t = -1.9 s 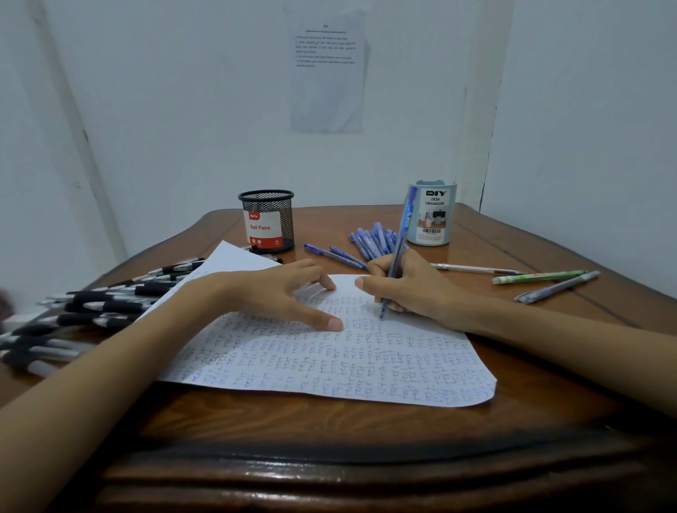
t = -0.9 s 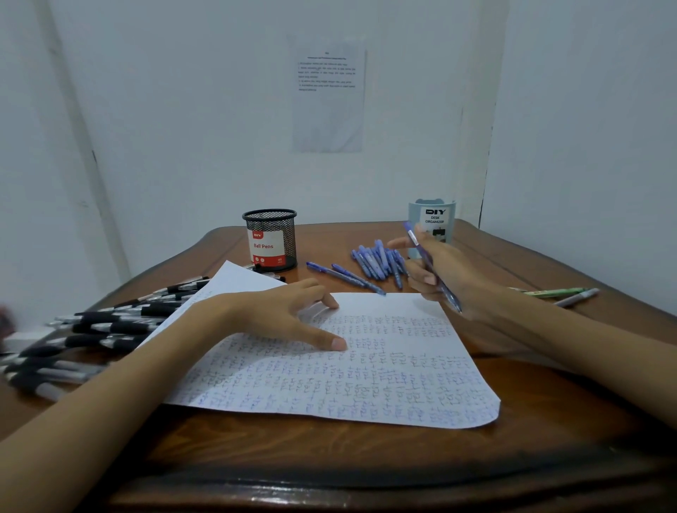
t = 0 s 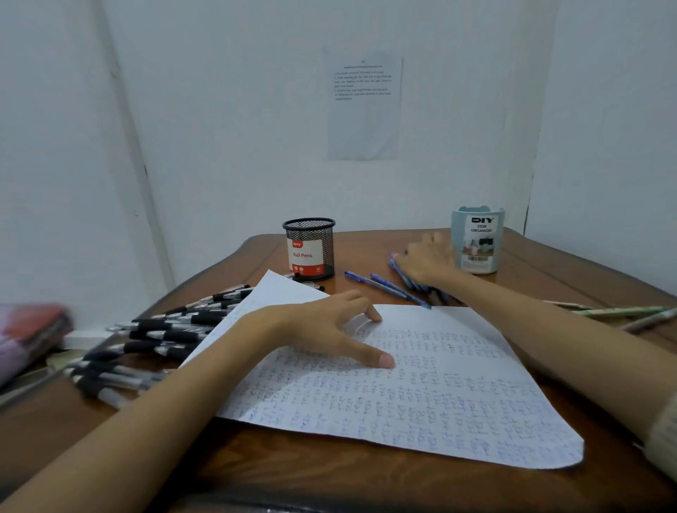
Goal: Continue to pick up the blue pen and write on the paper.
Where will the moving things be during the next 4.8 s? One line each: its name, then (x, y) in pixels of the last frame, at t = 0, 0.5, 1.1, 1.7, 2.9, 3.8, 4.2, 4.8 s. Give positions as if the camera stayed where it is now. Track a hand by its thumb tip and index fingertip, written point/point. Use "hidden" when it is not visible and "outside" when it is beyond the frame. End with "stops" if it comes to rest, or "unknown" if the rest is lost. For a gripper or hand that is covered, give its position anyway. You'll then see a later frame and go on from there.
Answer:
blue pen: (374, 285) (383, 271) hidden hidden hidden hidden hidden hidden
blue pen: (401, 291) (387, 259) hidden hidden hidden hidden hidden hidden
white pen: (564, 305) (564, 305) (564, 305) (549, 210) (453, 294) (456, 284) (472, 236) (433, 322)
sheet of paper with handwriting: (376, 378) (376, 378) (376, 378) (376, 378) (376, 378) (376, 378) (376, 378) (397, 365)
left hand: (391, 357)/(389, 321) (392, 358)/(388, 321) (397, 359)/(391, 322) (399, 359)/(391, 324) (376, 356)/(377, 322) (381, 355)/(378, 321) (378, 293)/(382, 287) (363, 335)/(373, 318)
right hand: (395, 252)/(411, 262) (385, 265)/(387, 260) (456, 258)/(456, 261) (516, 197)/(532, 207) (396, 308)/(432, 321) (403, 304)/(432, 315) (431, 231)/(413, 245) (381, 325)/(376, 314)

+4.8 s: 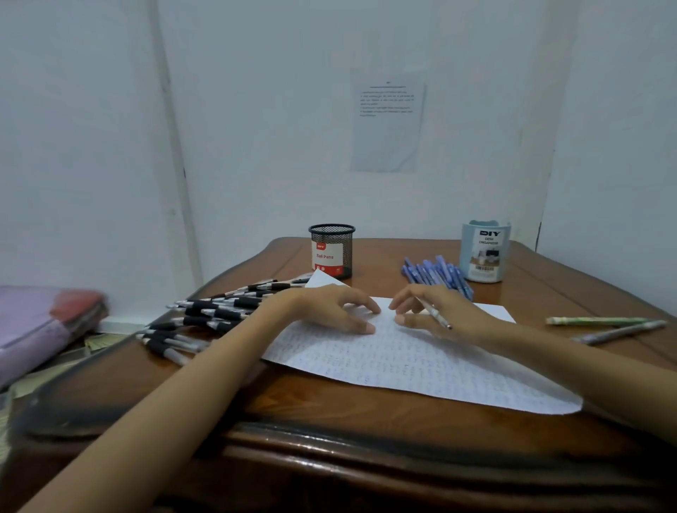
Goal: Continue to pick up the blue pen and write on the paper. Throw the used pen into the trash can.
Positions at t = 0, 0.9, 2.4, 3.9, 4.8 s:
white pen: (434, 313) (456, 320) (193, 314) outside hidden
sheet of paper with handwriting: (402, 344) (465, 345) (450, 343) stops
left hand: (376, 327)/(384, 314) (353, 300)/(340, 269) (126, 286)/(142, 283) outside (461, 317)/(461, 303)
right hand: (391, 317)/(387, 308) (419, 323)/(412, 314) (159, 319)/(156, 314) outside (577, 308)/(554, 308)

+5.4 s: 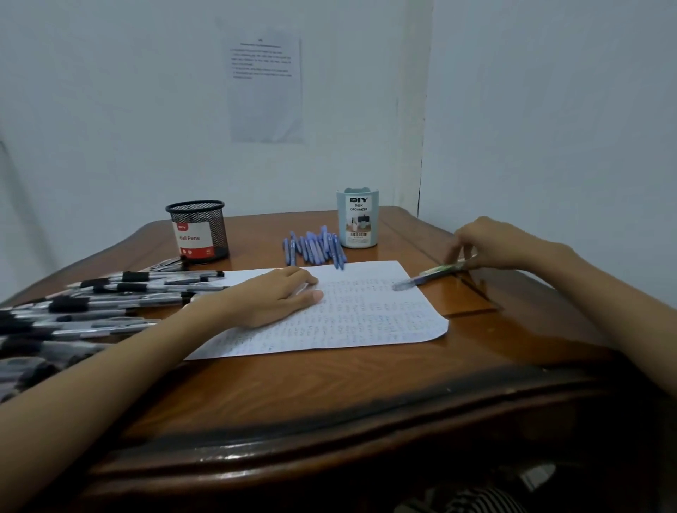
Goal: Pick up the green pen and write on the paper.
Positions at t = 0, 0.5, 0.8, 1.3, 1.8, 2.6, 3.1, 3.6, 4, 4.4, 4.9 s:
green pen: (438, 270) (434, 269) (426, 229) (377, 248) (384, 245) (379, 250) (382, 249) (391, 248) (352, 243) (172, 265) outside
left hand: (322, 292)/(321, 282) (319, 293)/(321, 280) (317, 294)/(320, 281) (316, 298)/(317, 284) (316, 297)/(318, 284) (317, 298)/(319, 283) (317, 297)/(319, 284) (316, 297)/(317, 280) (273, 262)/(272, 249) (97, 272)/(103, 264) outside
right hand: (460, 260)/(442, 261) (450, 262)/(435, 261) (430, 235)/(425, 229) (353, 243)/(357, 271) (343, 260)/(373, 274) (339, 267)/(368, 279) (342, 263)/(369, 278) (342, 267)/(351, 272) (324, 243)/(317, 245) (147, 271)/(146, 262) outside

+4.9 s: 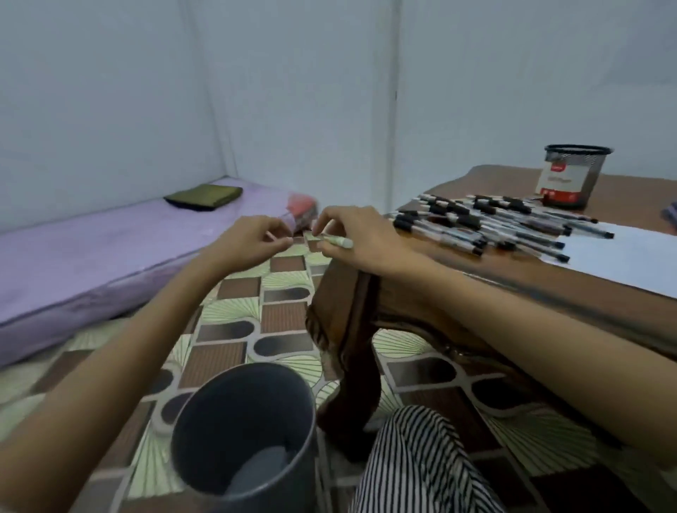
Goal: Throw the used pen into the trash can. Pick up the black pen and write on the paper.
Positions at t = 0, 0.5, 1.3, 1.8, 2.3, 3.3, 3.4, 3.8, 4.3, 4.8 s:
green pen: (334, 240) (269, 429) hidden hidden hidden hidden hidden hidden hidden hidden
left hand: (291, 239)/(292, 237) (231, 376)/(233, 366) (348, 209)/(348, 207) outside outside outside outside outside outside outside
right hand: (320, 242)/(315, 231) (272, 394)/(254, 383) (415, 187)/(400, 174) outside outside outside outside outside outside outside

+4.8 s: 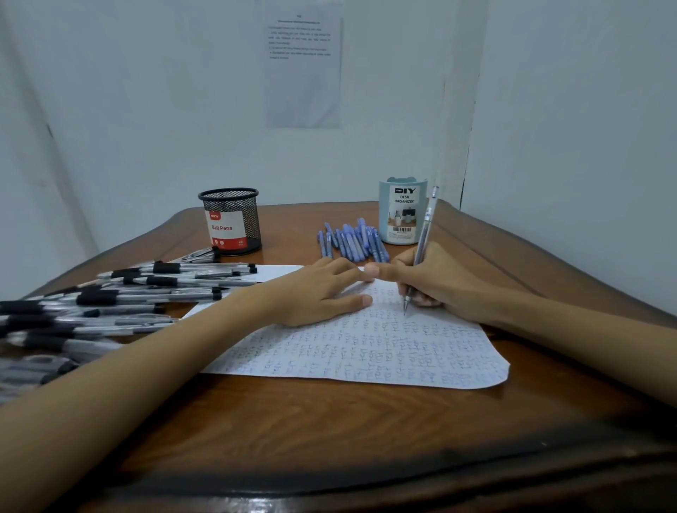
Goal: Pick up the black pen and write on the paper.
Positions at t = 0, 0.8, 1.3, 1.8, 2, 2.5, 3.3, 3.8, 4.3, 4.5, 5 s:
clear silver pen: (422, 248) (420, 248) (420, 244) (421, 243) (427, 237) (493, 206) (473, 216) (442, 243) (431, 257) (431, 264) (393, 226)
clear pen cap: (432, 268) (432, 268) (432, 268) (432, 268) (432, 268) (432, 268) (389, 245) (365, 269) (368, 275) (371, 284) (342, 231)
left hand: (371, 296)/(377, 270) (371, 298)/(377, 277) (371, 297)/(379, 277) (371, 297)/(377, 277) (372, 298)/(378, 278) (414, 274)/(417, 258) (380, 256)/(386, 249) (352, 276)/(361, 268) (358, 287)/(361, 276) (358, 293)/(365, 287) (332, 276)/(337, 247)
right hand: (364, 265)/(402, 285) (376, 271)/(404, 284) (385, 272)/(407, 281) (386, 270)/(410, 278) (384, 261)/(401, 277) (457, 214)/(447, 238) (417, 236)/(424, 230) (394, 265)/(400, 256) (382, 286)/(390, 273) (379, 295)/(390, 282) (382, 212)/(379, 229)

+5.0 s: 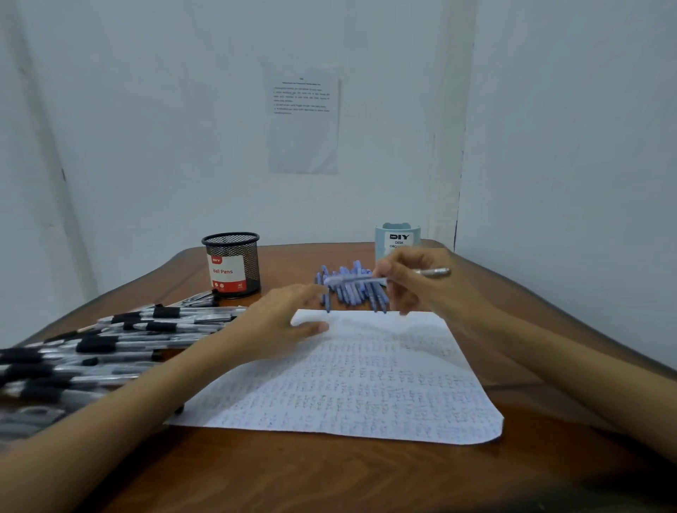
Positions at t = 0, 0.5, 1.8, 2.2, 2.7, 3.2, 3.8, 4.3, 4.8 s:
clear silver pen: (387, 277) (363, 288) hidden hidden hidden hidden hidden hidden hidden
pen with black grip: hidden hidden (428, 280) (436, 289) (421, 323) (412, 301) (345, 303) (344, 296) (343, 303)
sheet of paper with handwriting: (338, 372) (338, 372) (338, 372) (338, 372) (373, 388) (407, 431) (361, 428) (354, 429) (354, 429)
left hand: (329, 322)/(335, 292) (327, 329)/(319, 321) (275, 344)/(289, 327) (260, 344)/(276, 328) (231, 331)/(254, 324) (278, 378)/(300, 345) (282, 384)/(308, 337) (278, 370)/(296, 334) (280, 371)/(296, 334)
right hand: (376, 263)/(374, 278) (353, 270)/(346, 264) (418, 241)/(419, 228) (417, 254)/(415, 254) (401, 314)/(404, 303) (366, 314)/(389, 317) (300, 325)/(327, 336) (294, 323)/(324, 332) (303, 332)/(326, 337)

